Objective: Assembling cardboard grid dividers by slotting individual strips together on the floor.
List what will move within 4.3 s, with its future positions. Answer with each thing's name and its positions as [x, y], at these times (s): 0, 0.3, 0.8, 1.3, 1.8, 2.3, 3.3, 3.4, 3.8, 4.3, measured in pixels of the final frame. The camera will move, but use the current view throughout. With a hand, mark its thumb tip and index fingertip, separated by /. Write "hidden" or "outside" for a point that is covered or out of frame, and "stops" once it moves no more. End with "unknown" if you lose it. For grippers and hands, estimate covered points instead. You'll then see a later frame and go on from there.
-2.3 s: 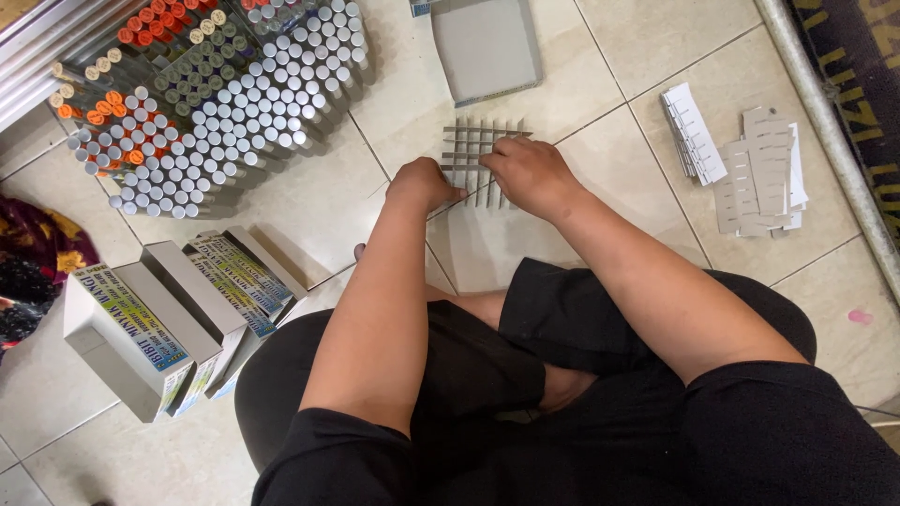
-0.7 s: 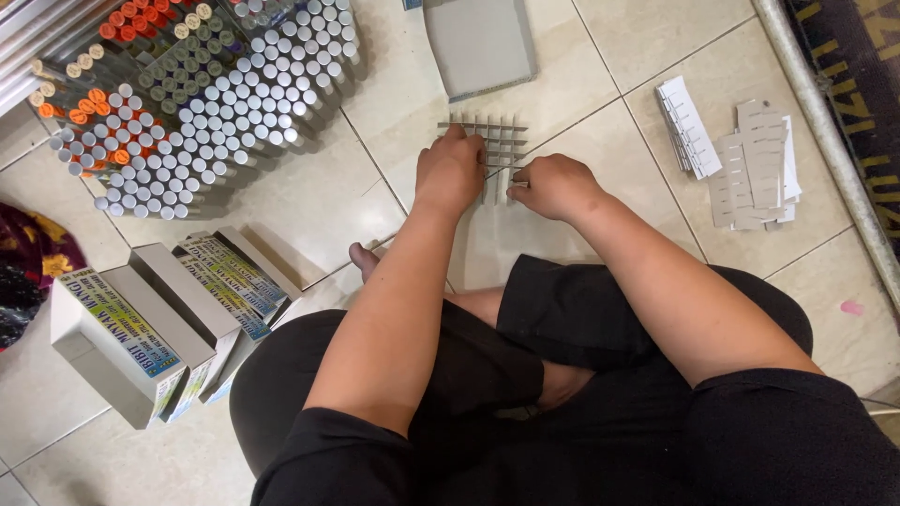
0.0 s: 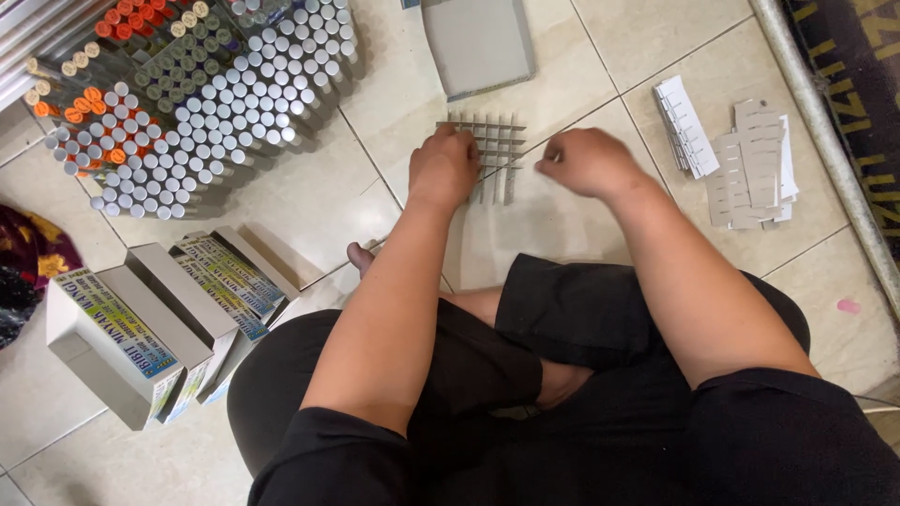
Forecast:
white and gray slotted strip: [688, 125] [688, 125] [715, 114] [663, 138] [561, 149] [531, 146] [469, 185] stops
left hand: [468, 161]/[471, 161] [462, 154]/[463, 161] [462, 163]/[465, 163] [445, 156]/[446, 152] [497, 165]/[495, 145] [463, 144]/[460, 133] [452, 210]/[426, 192] stops
right hand: [540, 164]/[548, 162] [681, 132]/[688, 129] [683, 146]/[711, 131] [594, 147]/[601, 59] [557, 159]/[522, 127] [539, 156]/[539, 149] [520, 178]/[516, 172] stops

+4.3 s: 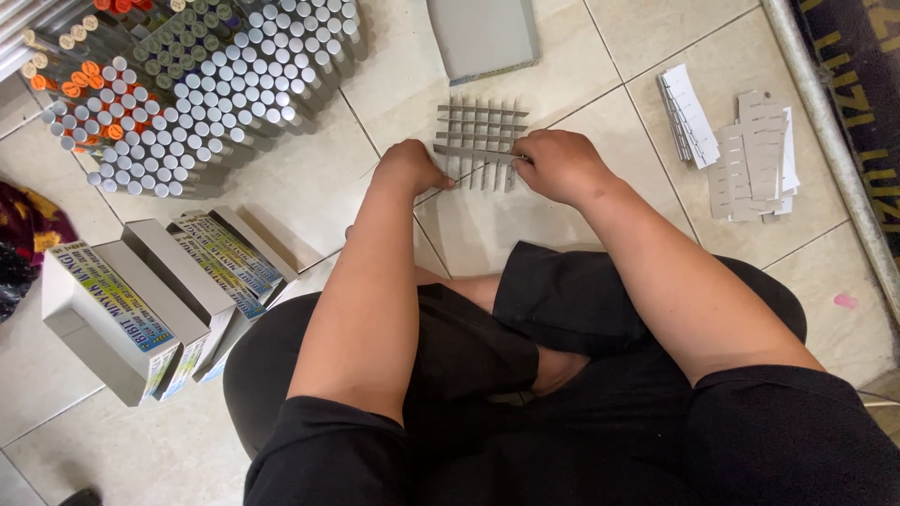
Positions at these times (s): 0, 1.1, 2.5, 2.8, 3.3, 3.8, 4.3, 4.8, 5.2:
pair of white slotted strips: hidden [691, 113] [691, 113] [700, 110] [630, 96] [533, 140] [700, 96] [711, 107] [714, 105]
left hand: [456, 190]/[427, 177] [455, 189]/[428, 173] [450, 170]/[426, 167] [446, 170]/[420, 173] [441, 180]/[416, 178] [447, 175]/[436, 171] [439, 184]/[422, 177] stops
right hand: [520, 162]/[516, 154] [524, 167]/[517, 162] [702, 127]/[721, 116] [692, 138]/[710, 122] [625, 125]/[636, 101] [556, 144]/[550, 127] [715, 107]/[723, 101] [719, 117]/[727, 118] [725, 115]/[727, 116]

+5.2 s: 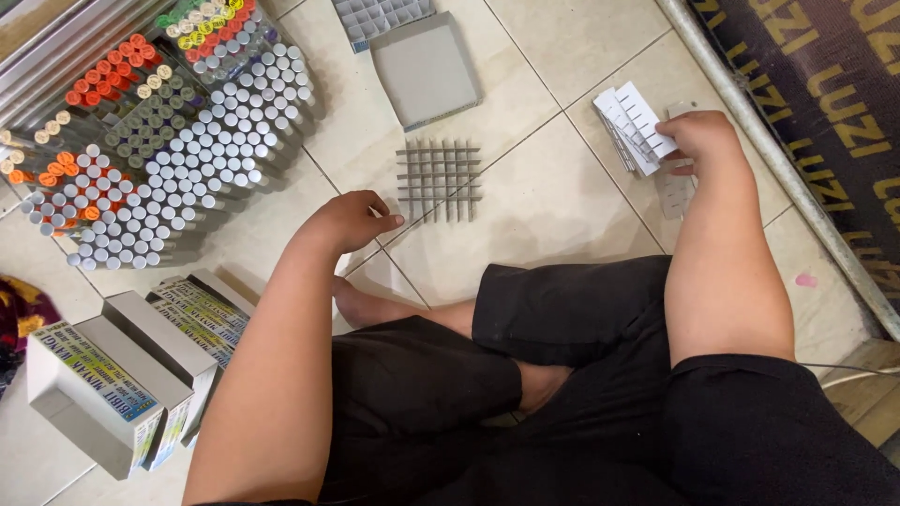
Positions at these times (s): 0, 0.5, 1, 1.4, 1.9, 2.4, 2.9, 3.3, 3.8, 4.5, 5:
gray slotted cardboard strip: hidden hidden hidden [664, 204] [609, 134] [463, 169] [444, 196] [441, 202] [440, 205] stops
left hand: [402, 218]/[386, 220] [403, 216]/[386, 217] [395, 223]/[383, 219] [392, 223]/[381, 218] [401, 219]/[397, 213] [434, 214]/[432, 205] [400, 208]/[402, 204] [398, 211]/[400, 205] [400, 222]/[389, 207] [411, 236]/[398, 231] [408, 229]/[397, 224]
right hand: [657, 128]/[661, 129] [646, 133]/[651, 131] [661, 180]/[691, 169] [654, 190]/[674, 194] [620, 109]/[653, 76] [460, 172]/[493, 128] [482, 190]/[480, 186] [481, 199]/[480, 193] [484, 201]/[481, 198] [482, 206]/[478, 204] [481, 211]/[478, 208]

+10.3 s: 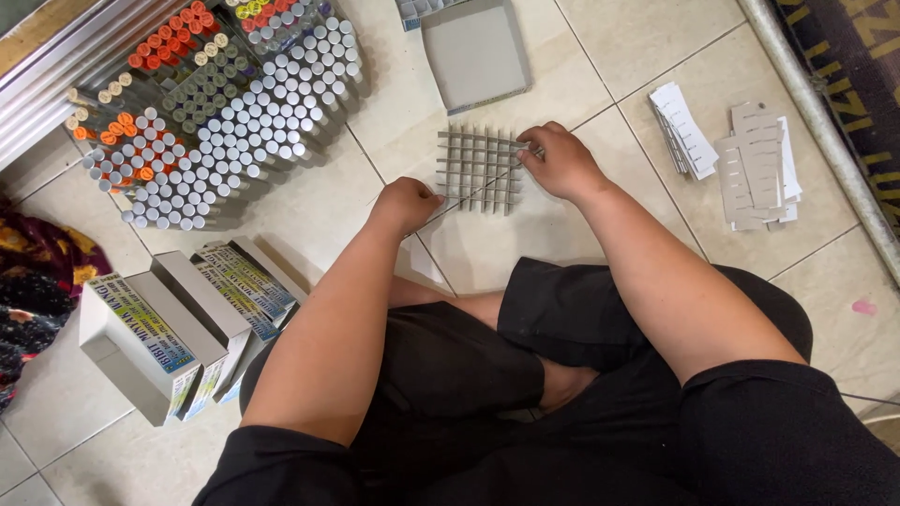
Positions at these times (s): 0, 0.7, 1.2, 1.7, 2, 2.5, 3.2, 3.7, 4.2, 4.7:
cardboard grid divider: [480, 169] [475, 178] [471, 188] [464, 197] [462, 200] [458, 179] [472, 173] [469, 172] [463, 164] [443, 156]
left hand: [440, 203]/[432, 205] [445, 195]/[440, 189] [453, 200]/[447, 193] [455, 203]/[449, 195] [460, 207]/[452, 197] [455, 200]/[450, 186] [468, 195]/[467, 180] [465, 197]/[465, 182] [458, 187]/[458, 173] [435, 176]/[439, 164]
right hand: [523, 152]/[522, 139] [507, 172]/[506, 168] [492, 190]/[491, 187] [474, 207]/[476, 203] [468, 209]/[468, 204] [477, 189]/[477, 179] [484, 183]/[486, 179] [483, 186]/[484, 181] [487, 171]/[486, 167] [492, 122]/[486, 105]

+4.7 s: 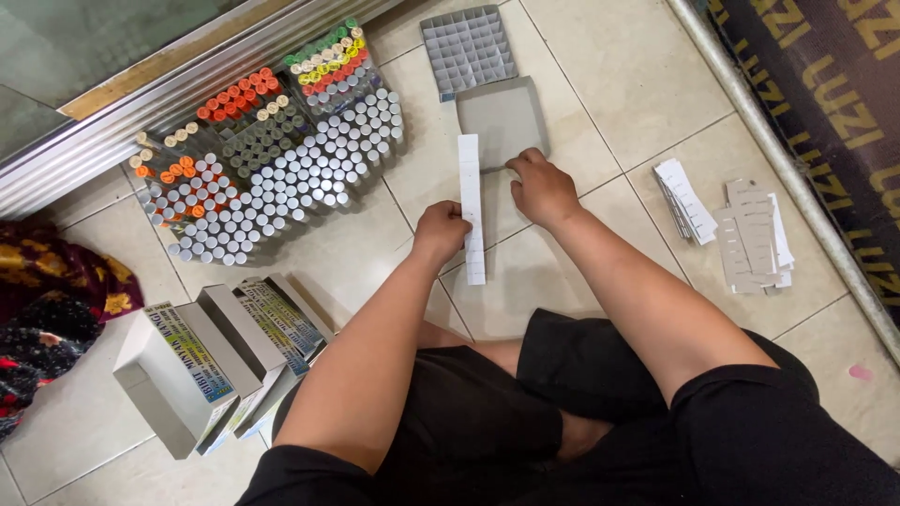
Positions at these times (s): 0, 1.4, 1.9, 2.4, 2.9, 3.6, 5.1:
cardboard grid divider: [471, 209] [502, 225] [522, 230] [522, 236] [535, 240] [527, 249] [519, 255]
shallow gray cardboard tray: [503, 124] [531, 220] [531, 220] [531, 220] [526, 229] [521, 241] [512, 256]
left hand: [464, 227]/[466, 216] [494, 243]/[495, 229] [519, 248]/[515, 240] [524, 256]/[505, 230] [492, 264]/[473, 246] [488, 267]/[477, 233] [478, 221]/[484, 220]
right hand: [518, 184]/[512, 168] [534, 274]/[534, 264] [519, 262]/[529, 256] [527, 244]/[533, 239] [548, 259]/[554, 250] [536, 268]/[538, 261] [532, 274]/[531, 261]

